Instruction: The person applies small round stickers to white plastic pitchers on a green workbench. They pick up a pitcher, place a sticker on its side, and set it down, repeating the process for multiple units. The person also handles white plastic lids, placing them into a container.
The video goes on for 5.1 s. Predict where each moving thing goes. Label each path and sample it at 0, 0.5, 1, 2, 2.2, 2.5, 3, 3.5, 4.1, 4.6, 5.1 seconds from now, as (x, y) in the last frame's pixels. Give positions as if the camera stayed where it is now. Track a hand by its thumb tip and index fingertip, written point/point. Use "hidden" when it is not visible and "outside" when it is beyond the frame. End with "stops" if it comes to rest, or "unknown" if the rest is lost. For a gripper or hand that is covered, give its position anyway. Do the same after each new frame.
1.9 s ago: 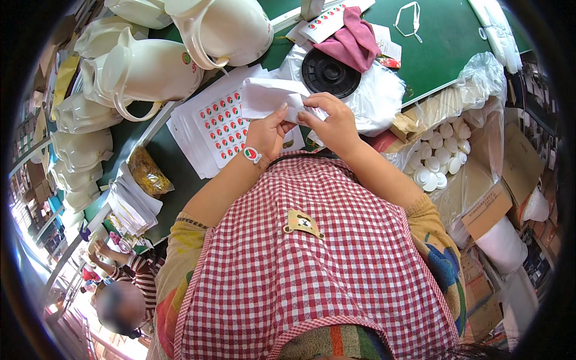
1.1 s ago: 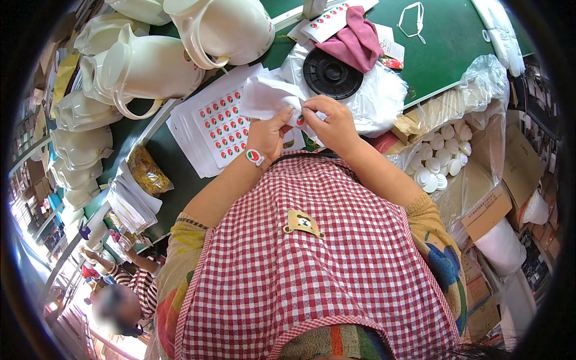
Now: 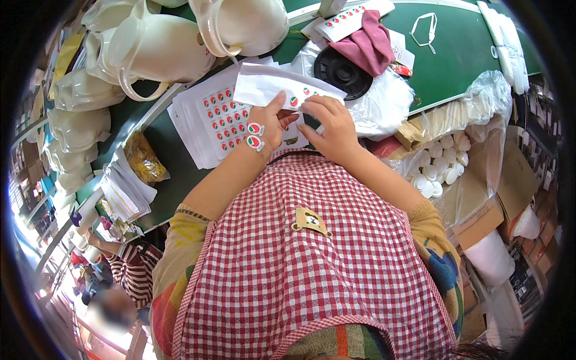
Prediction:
folded sticker backing strip: (286, 88) (288, 94) (285, 93) (277, 111) stops
white plastic pitcher: (243, 22) (243, 22) (243, 22) (244, 3) (275, 37) (285, 69) (272, 71) (271, 70) (266, 67) (252, 26) hidden
round red-green sticker: (294, 102) (303, 103) (315, 100) (340, 94) (333, 92) (324, 88) (311, 82) (312, 90) (313, 89) (293, 71) hidden
round red-green sticker: (255, 129) (261, 135) (265, 143) (206, 51) (196, 36) (231, 49) (265, 50) (269, 51) (269, 52) (216, 46) outside
round red-green sticker: (254, 142) (259, 149) (264, 157) (201, 67) (189, 59) (227, 69) (263, 69) (267, 69) (267, 71) (210, 68) outside
left hand: (281, 93)/(283, 92) (293, 100)/(291, 99) (297, 104)/(291, 100) (252, 8)/(255, 7) outside (281, 14)/(282, 15) (297, 19)/(296, 22) (299, 20)/(298, 23) (300, 18)/(299, 20) (277, 4)/(275, 4) outside
right hand: (306, 124)/(307, 107) (306, 120)/(310, 112) (307, 116)/(308, 112) (349, 102)/(348, 100) (340, 102)/(341, 95) (304, 130)/(306, 126) (321, 92)/(326, 92) (321, 105)/(326, 104) (321, 115)/(319, 101) (352, 101)/(354, 78) (360, 140)/(361, 128)

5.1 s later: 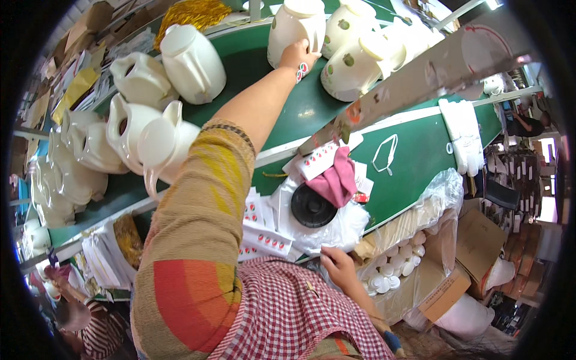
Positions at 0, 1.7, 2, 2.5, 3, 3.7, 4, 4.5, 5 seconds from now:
white plastic pitcher: (168, 147) (168, 147) (197, 147) (248, 194) (251, 190) (247, 198) (247, 197) (242, 176) (310, 76)
round red-green sticker: (303, 67) (249, 216) (261, 212) hidden hidden (258, 218) (257, 216) (250, 210) hidden
round red-green sticker: (299, 76) (161, 247) (165, 222) (199, 204) (201, 194) (204, 198) (206, 199) (182, 199) (292, 136)
left hand: (320, 55)/(306, 52) (166, 194)/(162, 185) (190, 171)/(194, 166) (227, 157)/(232, 161) (238, 156)/(240, 155) (239, 156)/(242, 156) (241, 156)/(244, 156) (239, 160)/(240, 147) (320, 116)/(317, 106)
right hand: (321, 259)/(323, 249) (250, 221)/(251, 218) (267, 212)/(267, 213) (244, 270)/(242, 266) (246, 252)/(245, 247) (260, 217)/(260, 216) (260, 218)/(265, 212) (289, 216)/(304, 183) (306, 234)/(306, 219)

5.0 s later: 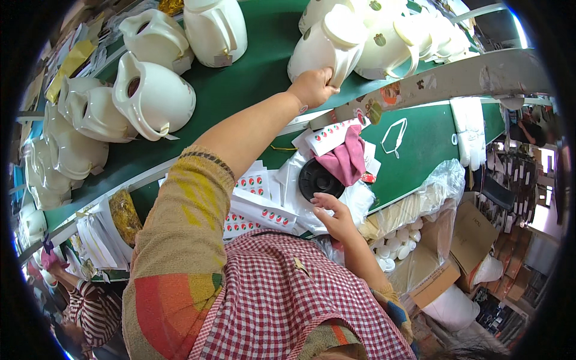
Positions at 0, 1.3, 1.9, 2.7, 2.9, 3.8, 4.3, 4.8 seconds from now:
white plastic pitcher: (326, 49) (336, 59) stops
white plastic pitcher: (216, 30) (215, 31) (252, 157) (259, 168) (260, 167) (261, 39) (288, 15) outside
round red-green sticker: (303, 109) hidden hidden (274, 193) (274, 191) hidden hidden hidden
left hand: (335, 91)/(332, 80) (240, 39)/(222, 35) (247, 115)/(251, 119) (266, 129)/(268, 128) (266, 129)/(267, 127) (294, 46)/(291, 46) (264, 27)/(258, 18) (236, 213)/(250, 198)
right hand: (314, 211)/(314, 196) (293, 152)/(295, 149) (266, 221)/(264, 214) (277, 194)/(276, 189) (277, 190)/(277, 183) (313, 217)/(314, 199) (389, 237)/(390, 233) (344, 260)/(353, 257)

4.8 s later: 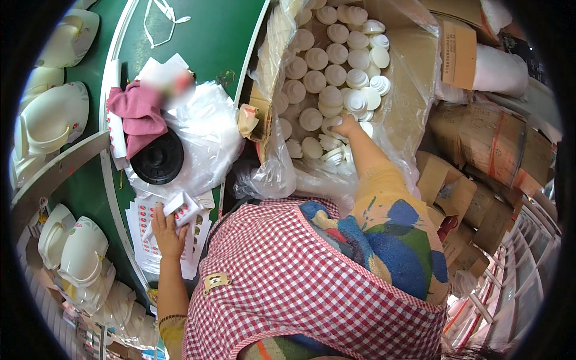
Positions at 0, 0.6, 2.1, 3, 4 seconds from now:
folded sticker backing strip: (183, 210) (163, 219) stops
white plastic pitcher: (84, 250) (84, 250) (84, 250) (84, 250) (79, 233)
white plastic lid: hidden (281, 177) (67, 291) (66, 286) (63, 246)
white plastic lid: hidden hidden (154, 184) (87, 313) (82, 292)
white plastic lid: hidden hidden (177, 214) (45, 285) (44, 270)
left hand: (182, 228)/(171, 213) (295, 198)/(263, 137) (77, 297)/(66, 295) (84, 312)/(81, 307) (87, 250)/(94, 244)
right hand: (330, 129)/(339, 113) (294, 213)/(274, 165) (213, 250)/(150, 185) (57, 294)/(35, 274) (47, 268)/(41, 262)

